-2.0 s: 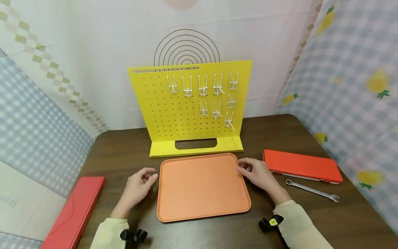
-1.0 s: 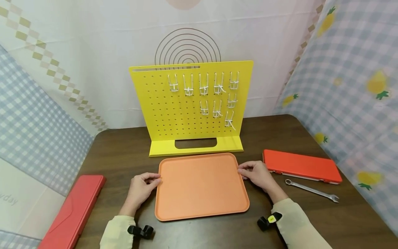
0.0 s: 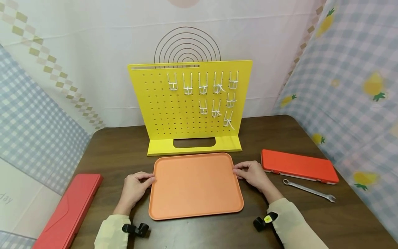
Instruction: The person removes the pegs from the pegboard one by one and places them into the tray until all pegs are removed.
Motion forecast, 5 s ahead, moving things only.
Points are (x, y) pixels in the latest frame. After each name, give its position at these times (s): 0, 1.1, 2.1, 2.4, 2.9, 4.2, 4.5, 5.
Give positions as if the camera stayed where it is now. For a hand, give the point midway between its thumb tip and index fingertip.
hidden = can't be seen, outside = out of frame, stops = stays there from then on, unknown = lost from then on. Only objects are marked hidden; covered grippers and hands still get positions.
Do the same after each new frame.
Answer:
white wire peg hook: (233, 82) (233, 82) (234, 81) (234, 81) (240, 85) (219, 143) (212, 148) (210, 153)
right hand: (234, 170) (240, 103) (233, 82) (234, 82) (242, 85) (224, 140) (218, 144) (214, 147)

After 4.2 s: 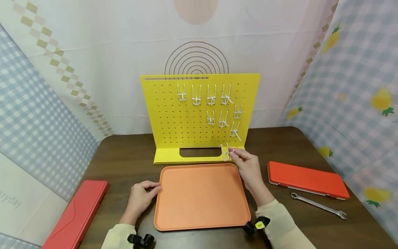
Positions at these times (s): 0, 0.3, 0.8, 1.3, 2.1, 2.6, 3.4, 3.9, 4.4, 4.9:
white wire peg hook: (225, 153) (219, 158) (216, 163) (207, 168) (180, 172) (177, 174) (176, 180) (174, 182) stops
right hand: (231, 151) (225, 154) (221, 157) (211, 161) (181, 165) (178, 167) (173, 172) stops

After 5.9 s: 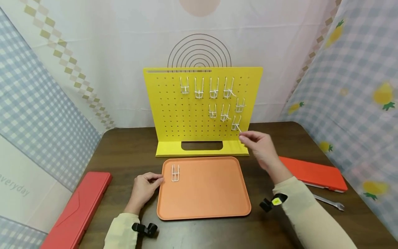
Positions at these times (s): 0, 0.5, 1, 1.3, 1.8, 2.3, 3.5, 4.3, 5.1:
white wire peg hook: (240, 106) (240, 106) (240, 106) (240, 106) (240, 106) (240, 106) (238, 125) (219, 153) (191, 168)
right hand: (239, 135) (251, 116) (246, 107) (243, 106) (242, 105) (242, 105) (243, 126) (225, 151) (192, 158)

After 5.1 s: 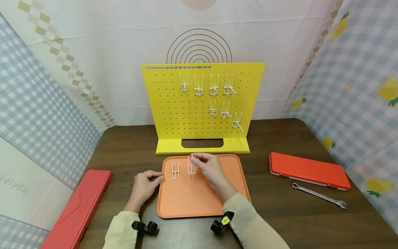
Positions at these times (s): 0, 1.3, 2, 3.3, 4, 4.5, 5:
right hand: (192, 156) (188, 162) (188, 162) (214, 138) (248, 134) (245, 129) (242, 129)

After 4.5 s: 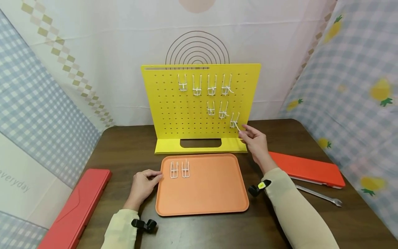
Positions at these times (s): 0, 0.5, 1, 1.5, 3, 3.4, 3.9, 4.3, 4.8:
white wire peg hook: (234, 121) (235, 121) (234, 121) (235, 121) (237, 124) (234, 134) (235, 150) (232, 157) (221, 163)
right hand: (242, 128) (239, 128) (239, 128) (240, 128) (242, 131) (241, 135) (238, 138) (234, 142) (223, 149)

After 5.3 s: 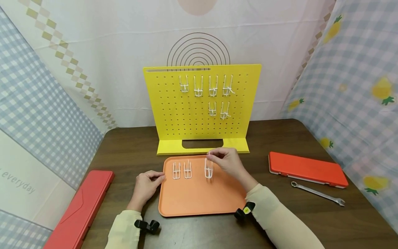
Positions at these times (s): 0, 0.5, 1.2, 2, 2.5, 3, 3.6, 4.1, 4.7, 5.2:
white wire peg hook: (208, 169) (200, 175) (201, 172) stops
right hand: (209, 156) (200, 161) (200, 160) (200, 161) (199, 161) (199, 161) (202, 157) (221, 138) (232, 120) (228, 116)

